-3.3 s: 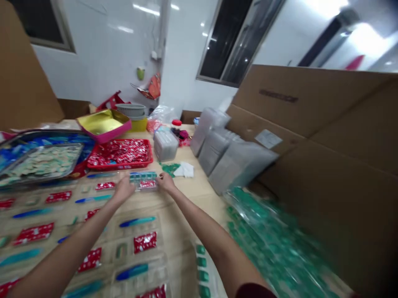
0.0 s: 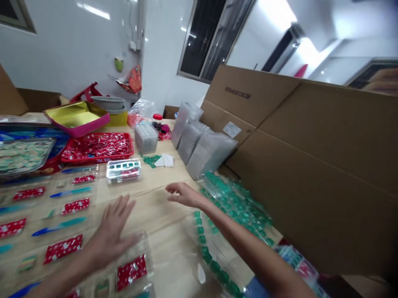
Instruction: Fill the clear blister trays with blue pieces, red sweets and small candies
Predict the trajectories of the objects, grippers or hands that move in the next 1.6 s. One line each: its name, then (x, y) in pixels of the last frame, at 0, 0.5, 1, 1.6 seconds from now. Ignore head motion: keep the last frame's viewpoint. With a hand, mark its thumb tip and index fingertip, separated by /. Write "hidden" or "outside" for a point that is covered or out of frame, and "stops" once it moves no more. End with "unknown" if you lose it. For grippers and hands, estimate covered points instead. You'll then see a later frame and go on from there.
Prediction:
clear blister insert with green candies: (201, 236) (210, 245) (185, 257) (113, 279)
left hand: (134, 228)/(133, 201) outside/(142, 259) (171, 255)/(173, 263) (126, 248)/(121, 239)
right hand: (166, 198)/(164, 191) (187, 262)/(181, 240) (184, 236)/(168, 218) (154, 245)/(163, 212)

